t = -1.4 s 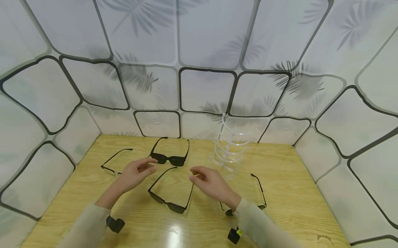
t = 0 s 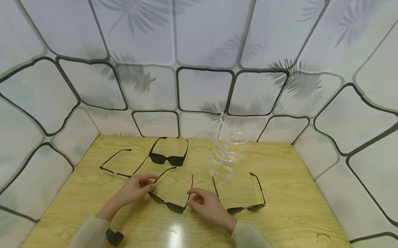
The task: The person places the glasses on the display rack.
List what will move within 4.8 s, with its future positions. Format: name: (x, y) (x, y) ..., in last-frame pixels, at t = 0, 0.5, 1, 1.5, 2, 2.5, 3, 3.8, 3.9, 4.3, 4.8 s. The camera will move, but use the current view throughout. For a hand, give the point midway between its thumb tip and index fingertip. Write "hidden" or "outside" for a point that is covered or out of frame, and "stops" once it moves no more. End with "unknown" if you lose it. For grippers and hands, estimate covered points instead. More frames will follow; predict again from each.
slim black-framed sunglasses: (165, 203) (165, 203) (165, 202) (170, 199) (180, 195) (194, 190) (205, 183) (216, 170) (217, 168) (219, 165) (221, 161)
left hand: (158, 181) (157, 182) (157, 182) (161, 178) (171, 174) (184, 171) (194, 163) (205, 152) (206, 151) (208, 149) (209, 147)
right hand: (186, 197) (185, 198) (186, 198) (191, 192) (202, 188) (215, 184) (226, 178) (236, 165) (237, 163) (239, 160) (240, 158)

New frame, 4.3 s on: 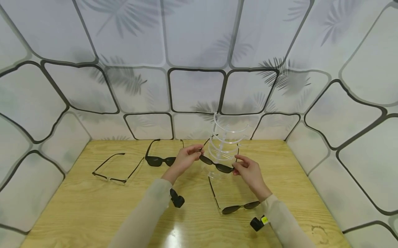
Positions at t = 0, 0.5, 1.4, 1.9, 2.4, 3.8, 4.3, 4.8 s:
left hand: (202, 149) (204, 147) (204, 148) (204, 149) (204, 149) (206, 173) (212, 188) (217, 198)
right hand: (234, 159) (234, 157) (234, 157) (235, 156) (235, 157) (255, 169) (259, 182) (259, 187)

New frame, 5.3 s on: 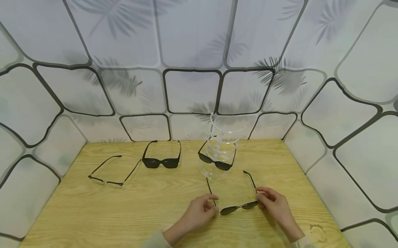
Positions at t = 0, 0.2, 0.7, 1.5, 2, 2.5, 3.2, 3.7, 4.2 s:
metal-framed aviator sunglasses: (239, 207) (240, 207) (239, 207) (234, 200) (226, 189) (222, 181) (219, 172) (219, 165) (217, 160)
left hand: (219, 204) (219, 204) (219, 204) (212, 193) (204, 179) (201, 170) (201, 160) (203, 152) (202, 146)
right hand: (256, 191) (256, 191) (256, 192) (253, 186) (247, 180) (243, 175) (240, 169) (239, 164) (238, 160)

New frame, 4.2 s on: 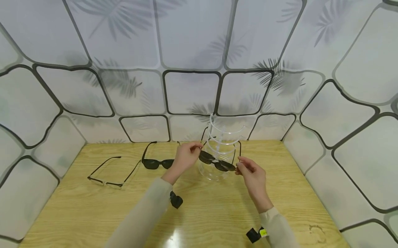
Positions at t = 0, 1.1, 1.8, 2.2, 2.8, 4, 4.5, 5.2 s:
left hand: (202, 147) (201, 143) (201, 142) (201, 142) (202, 142) (201, 144) (198, 144) (171, 149)
right hand: (237, 161) (234, 157) (234, 156) (234, 156) (235, 155) (235, 155) (238, 155) (218, 158)

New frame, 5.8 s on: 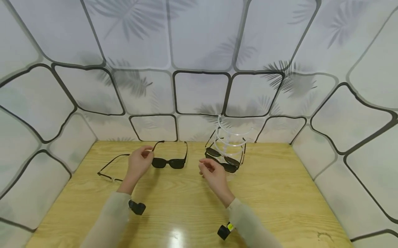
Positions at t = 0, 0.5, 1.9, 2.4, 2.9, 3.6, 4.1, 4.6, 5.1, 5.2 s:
thick black-framed sunglasses: (167, 162) (167, 162) (167, 162) (168, 161) (167, 159) (166, 160) (171, 162) (179, 165) (186, 169) (189, 169)
left hand: (153, 150) (147, 152) (151, 153) (152, 152) (150, 148) (149, 149) (154, 148) (162, 149) (171, 150) (173, 149)
right hand: (199, 163) (189, 160) (183, 158) (184, 156) (184, 153) (185, 154) (191, 157) (200, 164) (208, 171) (211, 172)

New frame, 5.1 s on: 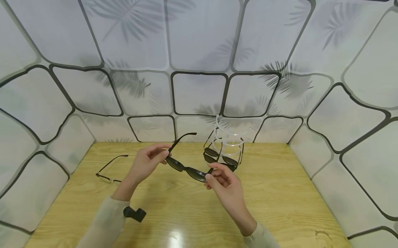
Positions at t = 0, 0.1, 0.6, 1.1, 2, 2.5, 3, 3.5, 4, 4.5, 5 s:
thick black-framed sunglasses: (185, 169) (187, 169) (197, 166) (205, 158) (214, 153) (218, 153) (220, 152) (221, 150) (221, 148) (223, 145) (224, 145)
left hand: (170, 150) (172, 149) (181, 147) (190, 142) (198, 139) (201, 138) (205, 138) (206, 137) (207, 136) (208, 134) (210, 133)
right hand: (207, 171) (209, 172) (219, 170) (229, 161) (236, 153) (239, 151) (242, 151) (242, 150) (243, 147) (245, 145) (246, 144)

